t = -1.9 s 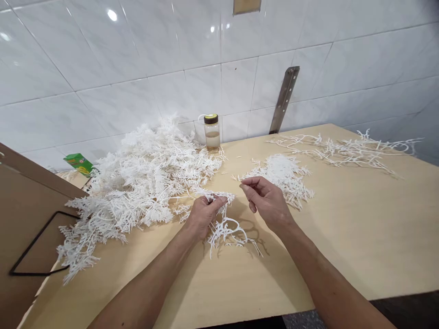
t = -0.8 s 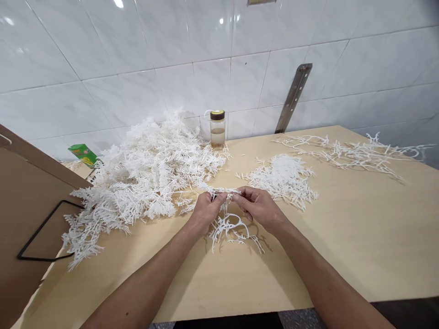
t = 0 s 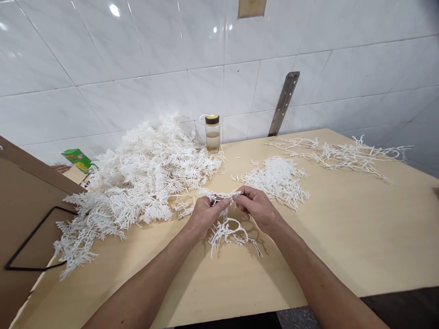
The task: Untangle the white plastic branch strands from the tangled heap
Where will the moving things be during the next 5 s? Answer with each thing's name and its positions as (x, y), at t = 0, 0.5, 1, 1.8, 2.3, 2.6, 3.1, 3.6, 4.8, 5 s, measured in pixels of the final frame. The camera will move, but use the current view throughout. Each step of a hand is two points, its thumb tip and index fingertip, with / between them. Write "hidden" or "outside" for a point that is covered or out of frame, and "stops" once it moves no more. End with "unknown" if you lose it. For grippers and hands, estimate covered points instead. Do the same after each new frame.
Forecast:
left hand: (234, 200)/(224, 209) (230, 196)/(215, 209) (229, 197)/(217, 208) (227, 194)/(218, 206) (224, 193)/(215, 205) (225, 194)/(217, 205) (229, 199)/(223, 208) (224, 195)/(214, 208) (224, 195)/(217, 207) (227, 197)/(219, 207)
right hand: (233, 199)/(237, 202) (233, 197)/(232, 196) (232, 198)/(231, 202) (240, 192)/(236, 193) (231, 198)/(227, 197) (231, 198)/(226, 197) (235, 195)/(233, 198) (237, 194)/(235, 193) (243, 190)/(237, 185) (232, 196)/(227, 194)

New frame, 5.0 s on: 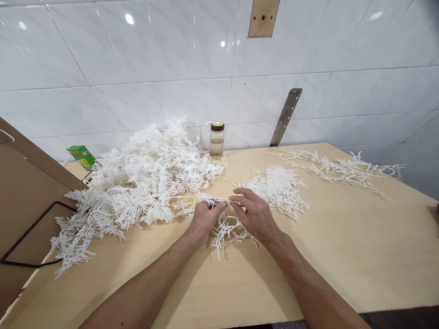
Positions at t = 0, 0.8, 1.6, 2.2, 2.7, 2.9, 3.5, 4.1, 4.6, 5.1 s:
white plastic branch: (224, 227) (229, 225) (225, 230) (228, 224) (223, 229) (224, 229) (223, 228) (225, 223) (223, 227) (228, 235)
left hand: (230, 203)/(221, 212) (228, 200)/(222, 215) (229, 203)/(219, 217) (228, 198)/(219, 212) (228, 198)/(219, 212) (228, 200)/(220, 214) (227, 199)/(219, 212) (226, 198)/(219, 210) (230, 200)/(219, 215) (237, 206)/(232, 217)
right hand: (235, 202)/(229, 200) (244, 195)/(243, 200) (232, 210)/(232, 216) (254, 192)/(254, 192) (226, 207)/(226, 215) (227, 209)/(227, 216) (227, 207)/(225, 212) (236, 201)/(235, 199) (230, 207)/(229, 211) (272, 186)/(270, 194)

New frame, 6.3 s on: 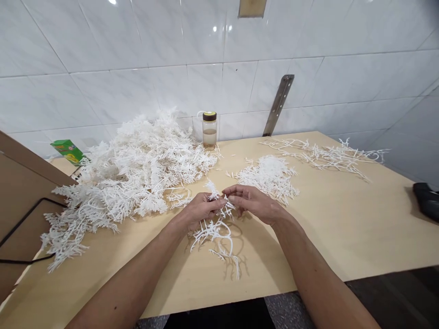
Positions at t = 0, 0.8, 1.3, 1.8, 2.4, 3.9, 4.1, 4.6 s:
left hand: (231, 202)/(216, 209) (231, 203)/(216, 210) (231, 203)/(220, 209) (228, 203)/(219, 206) (230, 203)/(221, 206) (228, 199)/(219, 208) (228, 199)/(219, 205) (224, 197)/(217, 205)
right hand: (229, 199)/(224, 198) (228, 201)/(229, 201) (229, 202)/(227, 201) (226, 200)/(227, 204) (242, 189)/(239, 191) (227, 199)/(226, 204) (246, 186)/(244, 190) (222, 198)/(224, 204)

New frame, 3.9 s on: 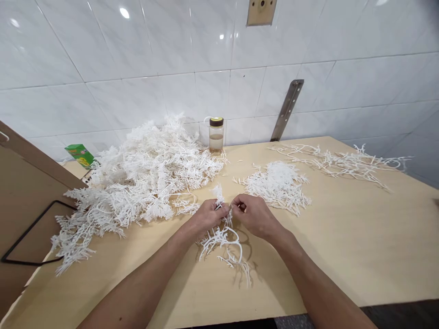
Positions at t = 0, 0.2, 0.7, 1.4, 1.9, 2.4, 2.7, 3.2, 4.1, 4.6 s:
white plastic branch: (223, 234) (225, 233) (224, 231) (225, 232) (224, 228) (224, 230) (226, 234) (225, 230) (225, 228) (225, 224)
left hand: (236, 207)/(226, 216) (236, 207)/(226, 212) (231, 204)/(223, 213) (229, 207)/(223, 213) (229, 201)/(223, 209) (230, 201)/(222, 209) (229, 205)/(224, 209) (231, 199)/(227, 209) (231, 200)/(225, 209) (228, 199)/(221, 206)
right hand: (234, 207)/(233, 212) (254, 193)/(252, 197) (229, 206)/(231, 212) (235, 208)/(234, 213) (248, 197)/(243, 196) (231, 207)/(227, 210) (233, 208)/(233, 215) (253, 195)/(250, 194) (232, 208)/(234, 214) (246, 201)/(246, 206)

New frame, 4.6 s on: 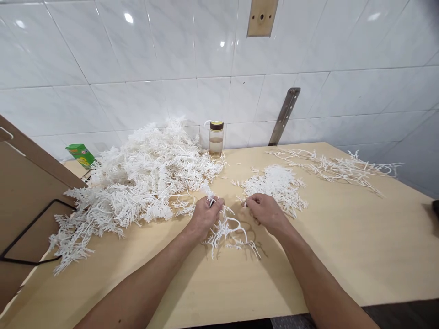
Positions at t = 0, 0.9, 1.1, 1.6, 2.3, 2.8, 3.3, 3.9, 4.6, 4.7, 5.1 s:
white plastic branch: (224, 225) (224, 226) (223, 227) (225, 249) (228, 236) (226, 234) (226, 231) (223, 236) stops
left hand: (228, 201)/(220, 208) (230, 201)/(221, 209) (232, 202)/(222, 210) (248, 222)/(235, 236) (239, 206)/(233, 211) (234, 203)/(228, 209) (231, 202)/(225, 208) (236, 210)/(228, 201) (235, 206)/(226, 209) (233, 203)/(225, 208) (233, 204)/(223, 208)
right hand: (245, 203)/(244, 209) (234, 210)/(234, 216) (252, 200)/(252, 204) (234, 202)/(229, 200) (238, 198)/(237, 200) (237, 205)/(236, 202) (231, 211)/(234, 211) (237, 200)/(236, 204) (238, 196)/(236, 205) (236, 199)/(236, 200) (235, 201)/(238, 206)

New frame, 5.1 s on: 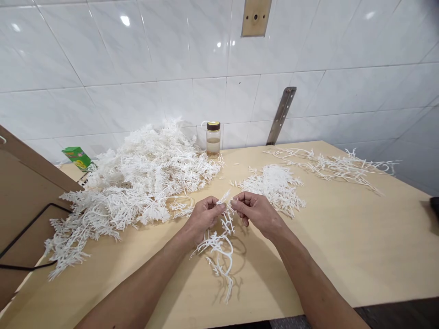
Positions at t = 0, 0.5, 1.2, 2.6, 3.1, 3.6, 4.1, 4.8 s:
white plastic branch: (222, 239) (224, 240) (219, 228) (224, 220) stops
left hand: (230, 204)/(220, 209) (232, 212)/(227, 209) (225, 199)/(220, 209) (230, 194)/(226, 202) (228, 193)/(223, 202) (228, 194)/(222, 202) (228, 193)/(223, 201) (230, 194)/(226, 202)
right hand: (231, 202)/(235, 207) (232, 197)/(236, 204) (227, 202)/(231, 208) (234, 197)/(232, 201) (244, 186)/(246, 189) (251, 183)/(249, 182) (229, 193)/(227, 196) (237, 191)/(234, 197)

